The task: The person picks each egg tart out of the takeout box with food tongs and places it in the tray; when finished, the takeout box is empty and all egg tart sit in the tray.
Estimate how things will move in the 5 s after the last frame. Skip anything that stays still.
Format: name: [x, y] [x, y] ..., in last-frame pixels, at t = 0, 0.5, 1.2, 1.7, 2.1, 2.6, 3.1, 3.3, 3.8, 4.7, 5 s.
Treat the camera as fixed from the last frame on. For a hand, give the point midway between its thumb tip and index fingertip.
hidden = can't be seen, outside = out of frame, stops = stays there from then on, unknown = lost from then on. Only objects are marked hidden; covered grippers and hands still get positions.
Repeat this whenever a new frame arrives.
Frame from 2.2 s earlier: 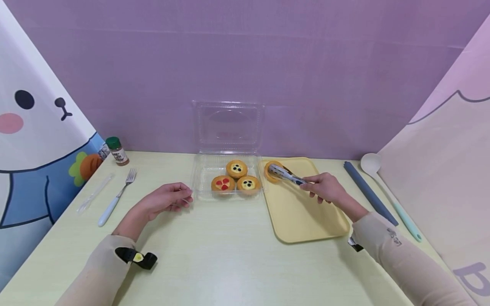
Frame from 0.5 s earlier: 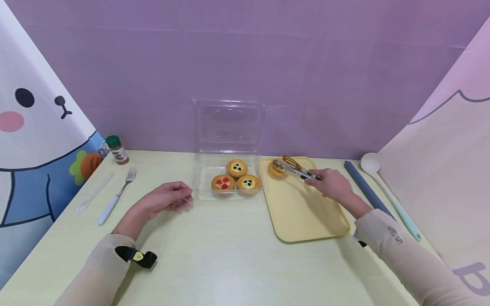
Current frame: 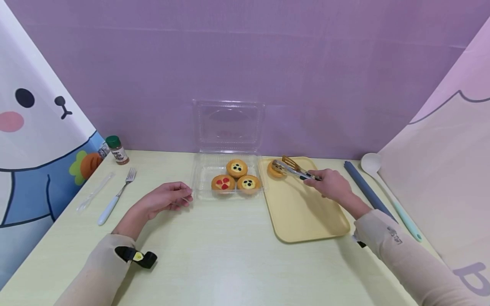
metal food tongs: [296, 171] [295, 171] [296, 170] [297, 168] [298, 165] [285, 162] [270, 164] [265, 165] [259, 167] stops
right hand: [305, 177] [304, 177] [304, 176] [306, 174] [305, 170] [292, 166] [277, 168] [272, 169] [266, 170] stops

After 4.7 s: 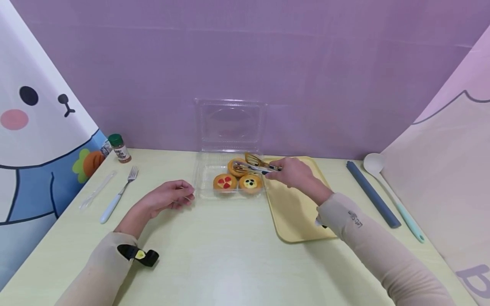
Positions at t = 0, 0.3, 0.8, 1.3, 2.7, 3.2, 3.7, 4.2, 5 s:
metal food tongs: [259, 167] [258, 167] [259, 166] [257, 168] [249, 169] [252, 164] [254, 162] [256, 160] [263, 157]
egg tart with dark berries: [238, 167] [238, 167] [238, 167] [236, 167] [230, 167] [233, 163] [233, 159] [235, 156] [240, 150]
right hand: [266, 170] [266, 170] [267, 170] [264, 172] [256, 172] [259, 169] [261, 166] [264, 164] [270, 163]

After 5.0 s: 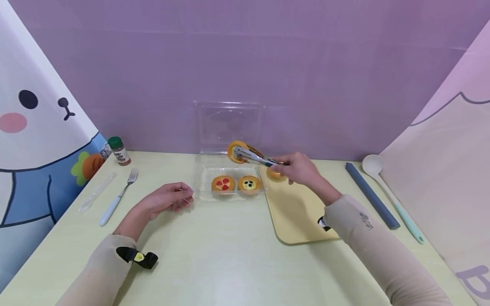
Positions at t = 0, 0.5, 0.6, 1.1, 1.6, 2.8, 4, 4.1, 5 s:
metal food tongs: [261, 158] [269, 158] [271, 158] [286, 162] [300, 167] [321, 173] [319, 180] stops
egg tart with dark berries: [238, 152] [245, 151] [248, 151] [262, 154] [278, 157] [304, 164] [302, 173] stops
right hand: [269, 165] [277, 165] [280, 166] [296, 171] [310, 174] [335, 182] [330, 188] stops

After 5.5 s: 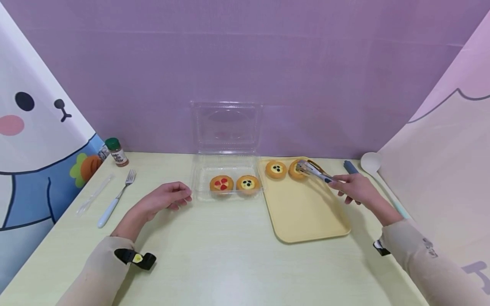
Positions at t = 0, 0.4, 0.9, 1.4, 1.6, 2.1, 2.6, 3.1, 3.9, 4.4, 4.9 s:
metal food tongs: [319, 173] [320, 172] [319, 172] [320, 170] [320, 170] [319, 170] [320, 170] [320, 165] [289, 168] [267, 172] [253, 177]
right hand: [330, 181] [330, 180] [330, 180] [330, 179] [330, 178] [329, 179] [330, 179] [329, 174] [298, 175] [275, 178] [259, 181]

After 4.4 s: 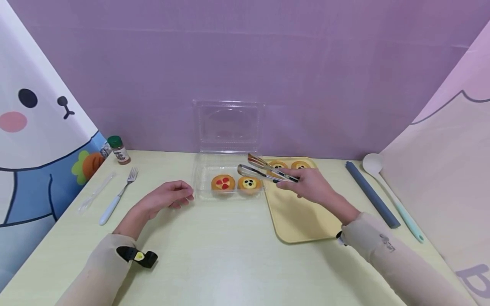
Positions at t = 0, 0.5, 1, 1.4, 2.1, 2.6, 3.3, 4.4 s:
metal food tongs: [269, 172] [255, 176] [249, 179] [246, 179] [240, 180] [235, 181] [233, 180] [241, 176]
right hand: [276, 178] [261, 180] [255, 181] [253, 182] [247, 183] [242, 184] [242, 184] [250, 179]

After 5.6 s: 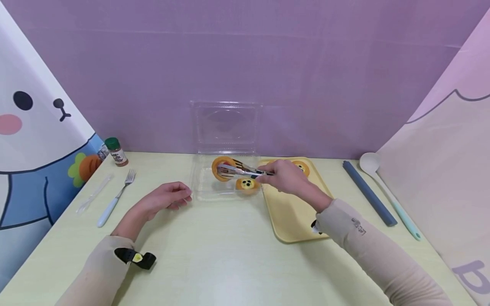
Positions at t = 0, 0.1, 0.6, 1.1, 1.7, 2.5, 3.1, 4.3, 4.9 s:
metal food tongs: [246, 171] [246, 171] [250, 170] [260, 169] [277, 169] [294, 168] [305, 176] [302, 194] [301, 195]
egg tart with red fruit: [224, 168] [223, 168] [227, 167] [236, 166] [253, 161] [272, 158] [285, 168] [282, 187] [281, 189]
right hand: [255, 175] [255, 175] [259, 174] [269, 174] [286, 175] [305, 176] [317, 186] [315, 203] [313, 204]

